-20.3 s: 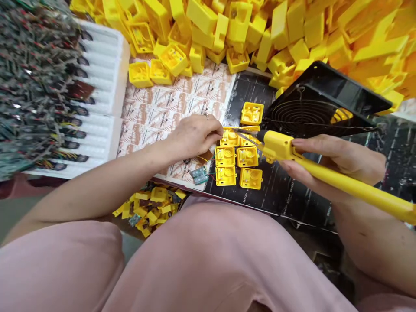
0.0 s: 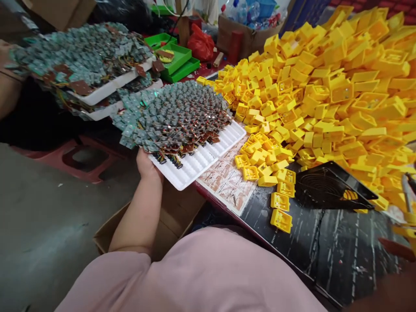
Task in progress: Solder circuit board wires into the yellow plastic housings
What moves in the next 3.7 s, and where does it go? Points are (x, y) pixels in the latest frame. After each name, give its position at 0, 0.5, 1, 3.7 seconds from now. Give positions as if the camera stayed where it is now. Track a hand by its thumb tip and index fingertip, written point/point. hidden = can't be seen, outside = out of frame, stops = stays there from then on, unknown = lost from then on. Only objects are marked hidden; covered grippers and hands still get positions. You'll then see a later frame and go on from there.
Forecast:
yellow soldering gun: (408, 217) (386, 233) (357, 255) (375, 278)

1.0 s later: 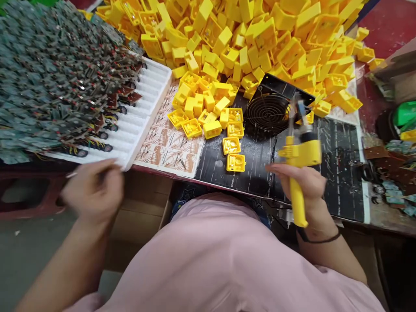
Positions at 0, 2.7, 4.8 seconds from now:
yellow soldering gun: (298, 165) (313, 176) hidden
yellow plastic housing: (236, 163) (236, 163) (221, 168)
left hand: (148, 169)/(149, 157) (181, 170)/(197, 168) (212, 165)/(209, 168)
right hand: (271, 170)/(272, 166) (320, 189)/(312, 159) unknown

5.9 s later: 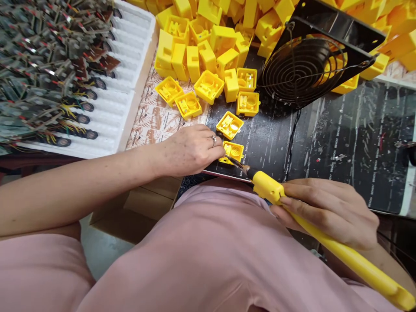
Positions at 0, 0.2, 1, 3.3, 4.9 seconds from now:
yellow soldering gun: (299, 217) (299, 217) (298, 217) (310, 188) (285, 209)
yellow plastic housing: (231, 153) (232, 154) (232, 154) (232, 153) (221, 158)
left hand: (217, 150)/(213, 158) (218, 150)/(212, 158) (217, 150)/(214, 155) (217, 145)/(217, 148) (206, 149)/(208, 152)

